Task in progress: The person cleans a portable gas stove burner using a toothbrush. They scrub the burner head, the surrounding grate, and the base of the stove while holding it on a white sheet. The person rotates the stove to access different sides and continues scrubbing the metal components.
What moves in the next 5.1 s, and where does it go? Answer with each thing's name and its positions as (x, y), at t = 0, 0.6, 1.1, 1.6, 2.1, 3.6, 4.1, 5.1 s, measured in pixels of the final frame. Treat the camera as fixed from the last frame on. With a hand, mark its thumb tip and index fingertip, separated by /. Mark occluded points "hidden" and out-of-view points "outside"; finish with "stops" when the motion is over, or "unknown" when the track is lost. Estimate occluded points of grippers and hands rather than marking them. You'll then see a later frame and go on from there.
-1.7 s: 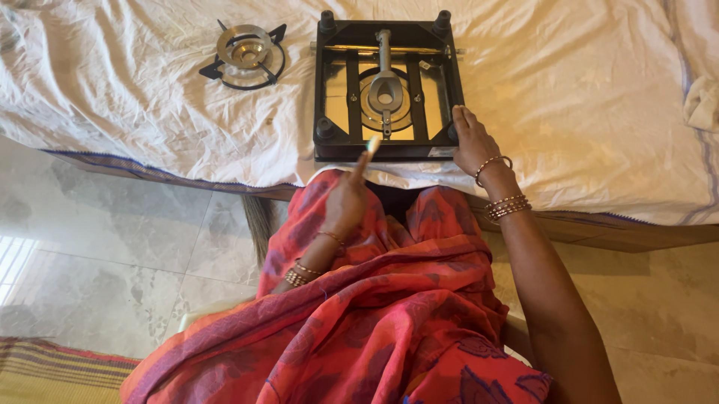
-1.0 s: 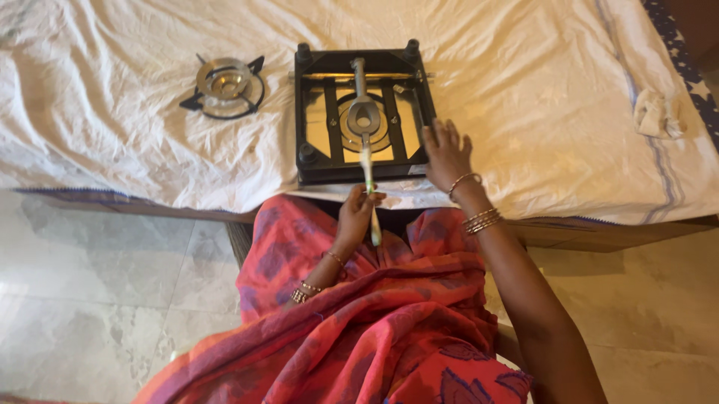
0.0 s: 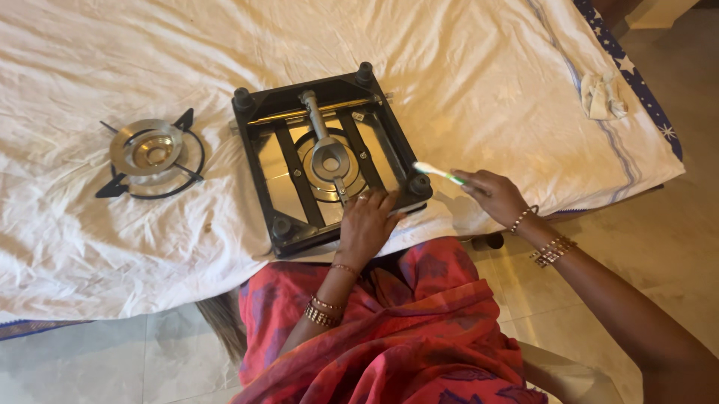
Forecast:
green and white toothbrush: (452, 177) (403, 108) (408, 132) (425, 189) (440, 199) (375, 95) (418, 128) (364, 109)
left hand: (403, 213)/(395, 190) (396, 210)/(384, 212) (402, 211)/(388, 209) (406, 218)/(390, 214) (408, 225)/(400, 192) (350, 191)/(329, 176) stops
right hand: (463, 190)/(452, 172) (417, 115)/(405, 104) (420, 142)/(408, 129) (438, 199)/(425, 182) (451, 212)/(439, 192) (392, 103)/(375, 92) (427, 133)/(412, 120) (379, 125)/(362, 105)

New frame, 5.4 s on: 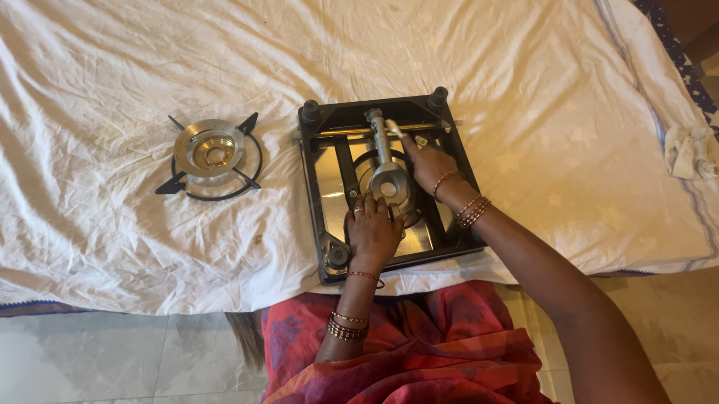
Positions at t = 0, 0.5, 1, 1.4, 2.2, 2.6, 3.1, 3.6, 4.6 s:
green and white toothbrush: (404, 139) (401, 145) (425, 150) (400, 152) (411, 151) (408, 148) (392, 154) (395, 169) (395, 163)
left hand: (404, 215)/(380, 196) (401, 213)/(382, 200) (395, 215)/(386, 205) stops
right hand: (421, 161)/(406, 135) (408, 167)/(404, 138) (420, 163)/(429, 140) (403, 164)/(404, 141) (408, 166)/(411, 143) (407, 166)/(412, 141) (393, 167)/(391, 150) stops

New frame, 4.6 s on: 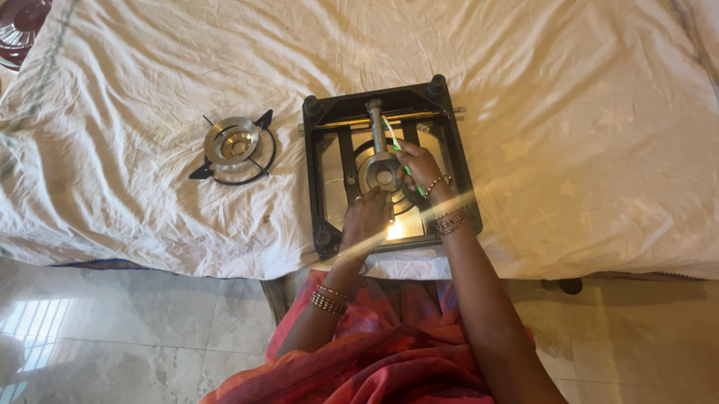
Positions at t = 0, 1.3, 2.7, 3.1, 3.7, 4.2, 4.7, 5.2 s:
green and white toothbrush: (400, 151) (399, 132) (409, 165) (395, 165) (404, 190) (409, 197) (413, 193) (404, 184)
left hand: (390, 202)/(385, 194) (395, 203)/(389, 196) (371, 201)/(369, 188) (371, 201)/(373, 190) (364, 199)/(359, 174) (372, 198)/(372, 182) (371, 200)/(374, 188) (371, 201)/(366, 173)
right hand: (398, 153)/(393, 141) (412, 138)/(400, 126) (428, 179)/(407, 163) (413, 178)/(392, 162) (414, 196)/(398, 190) (430, 202)/(405, 193) (430, 196)/(409, 189) (411, 189)/(404, 181)

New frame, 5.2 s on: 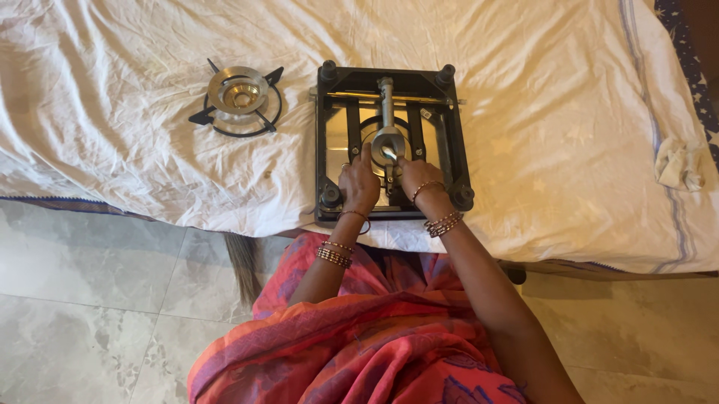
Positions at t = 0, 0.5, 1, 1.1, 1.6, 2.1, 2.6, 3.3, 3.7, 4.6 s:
green and white toothbrush: (400, 162) (414, 160) (409, 174) (408, 182) (412, 179) (425, 169) (384, 155) (388, 147) (390, 165) (383, 185)
left hand: (367, 172)/(368, 144) (368, 175)/(369, 151) (364, 161)/(373, 142) (365, 162)/(373, 143) (362, 160)/(367, 136) (370, 152)/(366, 130) (388, 158)/(392, 151) (384, 150)/(391, 141) (387, 171)/(389, 169) (388, 190)/(386, 190)
right hand: (408, 167)/(399, 160) (426, 165)/(410, 158) (421, 183)/(408, 173) (418, 189)/(404, 177) (423, 188)/(413, 177) (441, 184)/(427, 163) (410, 178)/(418, 140) (422, 174)/(425, 158) (424, 173)/(427, 161) (428, 174)/(429, 162)

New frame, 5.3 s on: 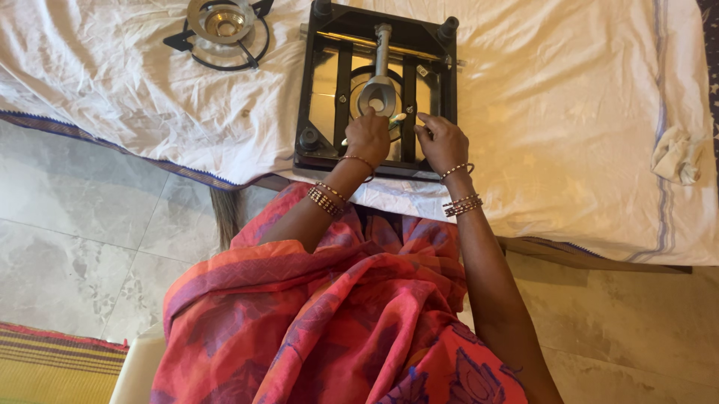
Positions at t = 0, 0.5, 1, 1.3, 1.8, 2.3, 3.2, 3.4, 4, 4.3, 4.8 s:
green and white toothbrush: (379, 128) (362, 143) (371, 134) (367, 135) (364, 141) (376, 138) (370, 144) (362, 144) (368, 149) (377, 152) (392, 157)
left hand: (379, 132)/(380, 130) (371, 140)/(368, 142) (375, 139)/(375, 137) (372, 138)/(368, 137) (370, 141)/(367, 140) (383, 141)/(377, 136) (379, 141)/(375, 143) (375, 143)/(364, 143) (378, 143)/(373, 147) (382, 158)/(379, 156) (401, 150)/(394, 160)
right hand: (417, 127)/(419, 115) (416, 126)/(419, 115) (415, 126)/(418, 116) (415, 126)/(419, 116) (416, 125)/(418, 115) (415, 126)/(419, 116) (443, 124)/(436, 120) stops

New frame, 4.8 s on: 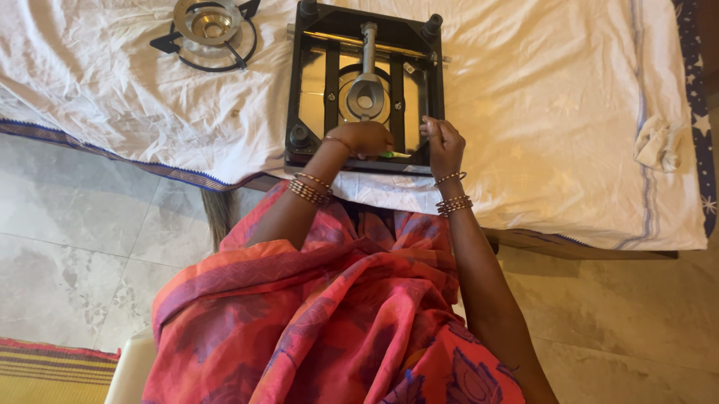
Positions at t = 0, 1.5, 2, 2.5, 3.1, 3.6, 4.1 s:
green and white toothbrush: (382, 154) (378, 153) (410, 146) (404, 163) (394, 171) (397, 168) (380, 162)
left hand: (390, 147)/(384, 157) (378, 150)/(375, 151) (406, 150)/(412, 143) (396, 173)/(402, 156) (385, 180)/(393, 165) (387, 177)/(396, 162) (375, 182)/(377, 155)
right hand: (430, 120)/(423, 118) (436, 118)/(432, 110) (417, 153)/(455, 127) (412, 177)/(458, 138) (413, 180)/(455, 138) (414, 183)/(454, 140) (418, 184)/(427, 183)

